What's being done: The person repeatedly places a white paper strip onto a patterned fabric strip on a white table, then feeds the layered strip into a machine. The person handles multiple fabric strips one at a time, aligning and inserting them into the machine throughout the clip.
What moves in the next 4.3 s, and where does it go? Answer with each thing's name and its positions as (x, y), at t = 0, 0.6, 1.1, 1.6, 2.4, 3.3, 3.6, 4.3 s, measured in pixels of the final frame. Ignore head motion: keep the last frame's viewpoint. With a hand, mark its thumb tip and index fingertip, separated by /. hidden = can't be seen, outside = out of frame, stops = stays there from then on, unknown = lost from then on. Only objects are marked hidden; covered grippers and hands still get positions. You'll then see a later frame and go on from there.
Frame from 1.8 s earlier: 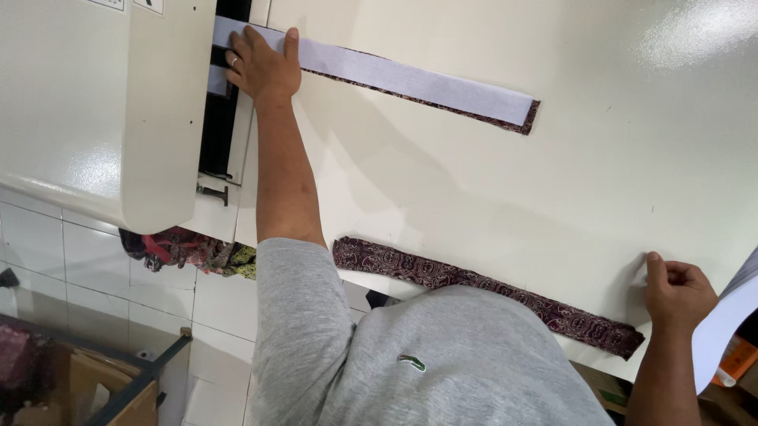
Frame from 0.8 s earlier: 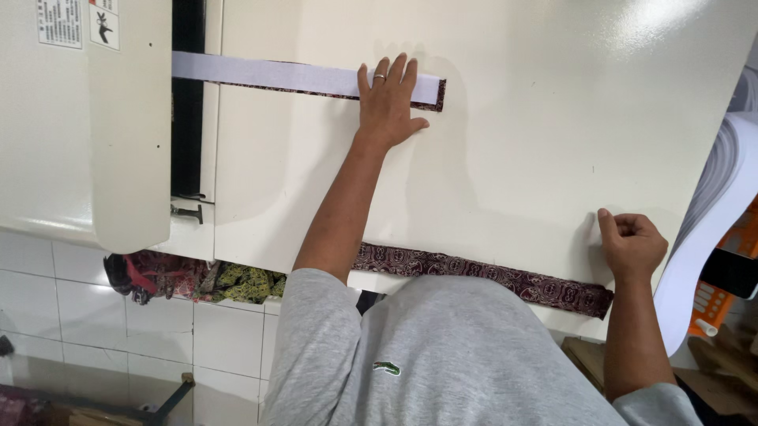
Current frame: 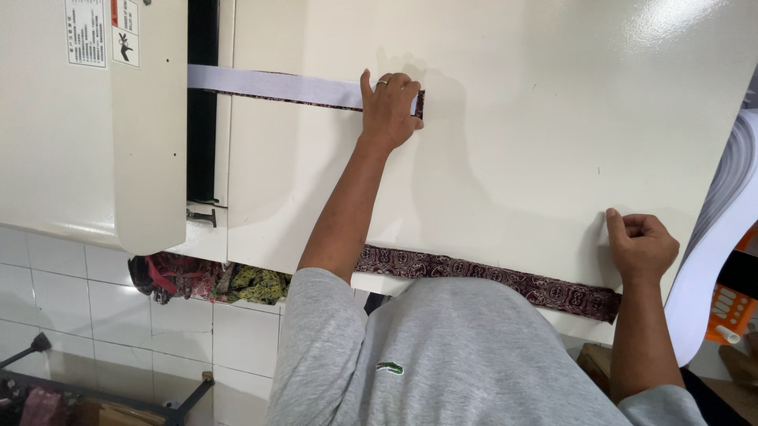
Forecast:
patterned fabric strip with white strip on top: (298, 89) (290, 84) (279, 85) (277, 85) (276, 88) (270, 83) (258, 91) (258, 91)
maroon patterned fabric strip: (474, 271) (474, 271) (474, 271) (474, 271) (474, 271) (474, 271) (474, 271) (414, 305)
left hand: (419, 125)/(417, 90) (407, 131)/(380, 101) (370, 118)/(356, 85) (378, 120)/(353, 89) (367, 119)/(347, 91) (364, 117)/(333, 87) (342, 181)/(303, 164) (325, 255)/(307, 254)
right hand: (614, 213)/(623, 227) (513, 179)/(520, 181) (395, 136)/(387, 105) (385, 135)/(382, 102) (376, 123)/(365, 97) (431, 149)/(432, 115) (514, 190)/(522, 163) (499, 190)/(512, 164)

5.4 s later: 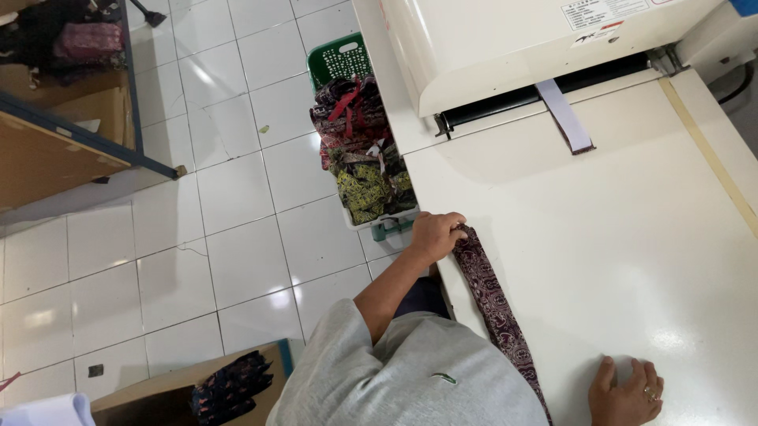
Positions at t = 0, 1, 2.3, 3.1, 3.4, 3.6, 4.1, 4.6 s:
maroon patterned fabric strip: (502, 322) (508, 331) (558, 328) (557, 318) stops
left hand: (468, 234)/(464, 223) (499, 222)/(499, 212) (536, 277)/(527, 232) (524, 283)/(523, 244) (523, 284)/(523, 249) (525, 285)/(524, 250) (535, 298)/(535, 262) outside
right hand: (608, 355)/(635, 364) (525, 406)/(535, 417) outside outside outside outside outside outside

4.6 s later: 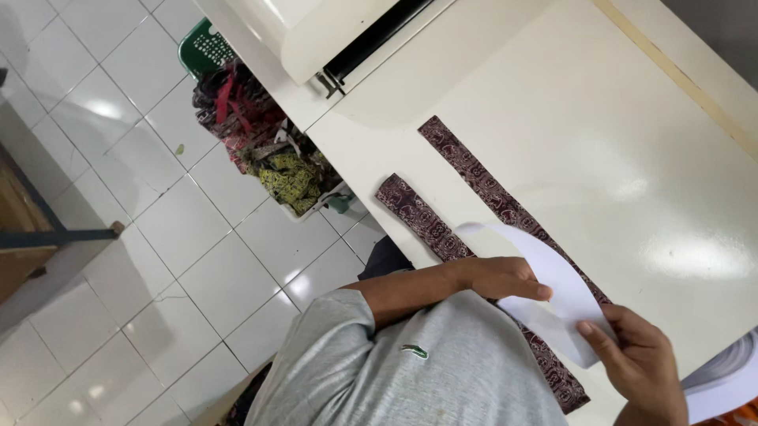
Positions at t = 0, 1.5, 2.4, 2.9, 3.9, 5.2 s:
maroon patterned fabric strip: (509, 209) (509, 209) (509, 209) (509, 209) (495, 199) (431, 80)
white paper strip: (551, 284) (511, 184) (518, 195) (513, 194) (511, 184) (436, 69)
left hand: (551, 294)/(566, 284) (412, 103)/(408, 103) (410, 108)/(401, 103) (403, 105)/(393, 101) (453, 141)/(428, 109) outside
right hand: (589, 326)/(587, 316) (609, 284)/(605, 285) (603, 293)/(612, 297) (599, 289)/(608, 297) (597, 286)/(606, 296) (606, 292)/(604, 301)

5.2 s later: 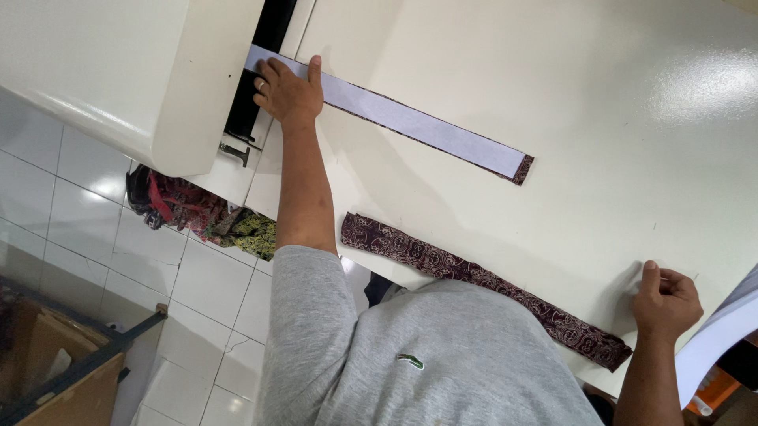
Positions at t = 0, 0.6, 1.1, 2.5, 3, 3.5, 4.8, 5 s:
maroon patterned fabric strip: (486, 279) (486, 279) (486, 279) (463, 264) (486, 224) (501, 201) stops
left hand: (316, 60)/(268, 60) (441, 144)/(395, 107) (391, 208)/(347, 186) (372, 232)/(369, 220) (348, 165)/(346, 160) (430, 189)/(391, 160) (426, 210)/(394, 180) (434, 212)/(406, 182)
right hand: (653, 269)/(654, 279) (653, 267)/(657, 273) (650, 264)/(654, 271) (494, 305)/(493, 266) (642, 293)/(647, 286) (598, 268)/(644, 249) outside outside

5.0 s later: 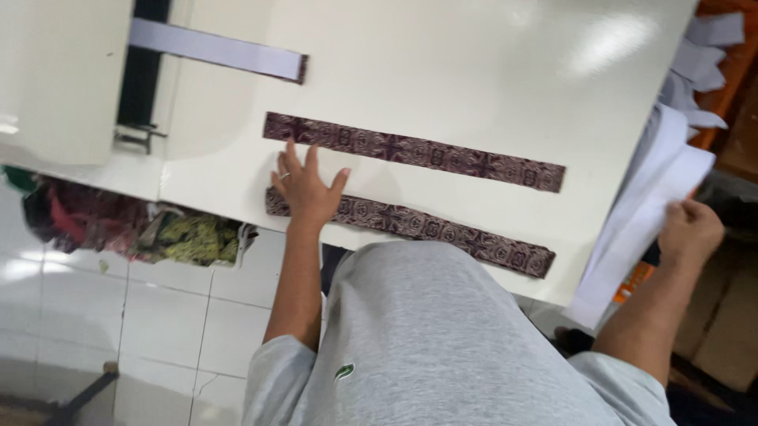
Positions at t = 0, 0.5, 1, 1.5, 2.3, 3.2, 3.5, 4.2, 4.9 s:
white paper strip: (669, 195) (749, 203) (545, 199) (444, 208) (469, 219) (396, 214) (352, 193) (424, 145) (424, 144)
white paper strip: hidden (684, 193) (694, 203) (654, 170) (640, 192) stops
left hand: (346, 171)/(313, 147) (357, 172)/(326, 147) (448, 245)/(465, 199) (388, 179)/(407, 183) (430, 198)/(449, 205) (361, 188)/(390, 193) (255, 165)/(281, 155) (302, 125)/(291, 122) (275, 121)/(262, 117)
right hand: (676, 204)/(683, 201) outside (551, 214)/(540, 200) (542, 208)/(578, 203) (533, 237)/(563, 203) (430, 227)/(441, 171) (460, 224)/(462, 222) (563, 169)/(563, 171) (559, 172)/(564, 176)

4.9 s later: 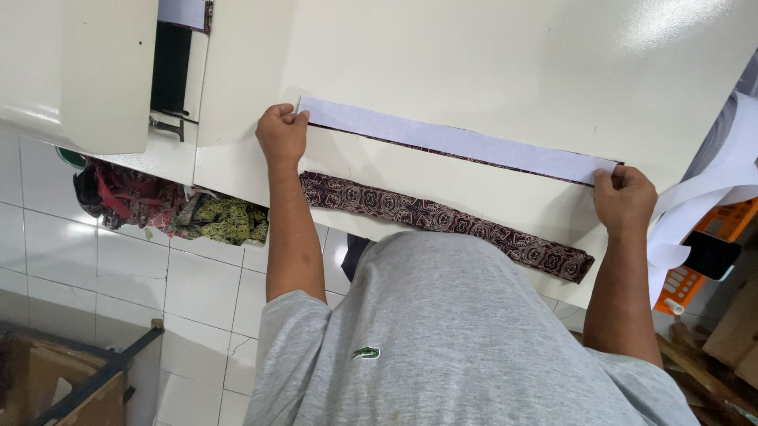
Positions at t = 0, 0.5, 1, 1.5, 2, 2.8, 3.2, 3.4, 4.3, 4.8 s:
maroon patterned fabric strip: (456, 155) (456, 155) (456, 155) (456, 155) (456, 155) (456, 155) (456, 155) (456, 155) (456, 155) (412, 132)
white paper strip: (456, 141) (460, 143) (458, 145) (460, 142) (460, 140) (454, 140) (445, 147) (443, 146) (442, 145) (413, 126)
left hand: (303, 114)/(291, 110) (312, 117)/(295, 113) (315, 122)/(313, 116) (372, 124)/(321, 106) (371, 126)/(320, 109) (369, 126)/(319, 108) (365, 129)/(314, 112) (364, 129)/(312, 111) (360, 130)/(308, 111) (343, 104)/(281, 84)
right hand: (600, 171)/(605, 174) (605, 173)/(609, 179) (599, 176)/(622, 169) (609, 178)/(623, 171) (617, 173)/(625, 172) (539, 147)/(546, 140) (464, 158)/(470, 150) (465, 153)/(472, 150) (485, 161)/(502, 157) (551, 168)/(564, 167)

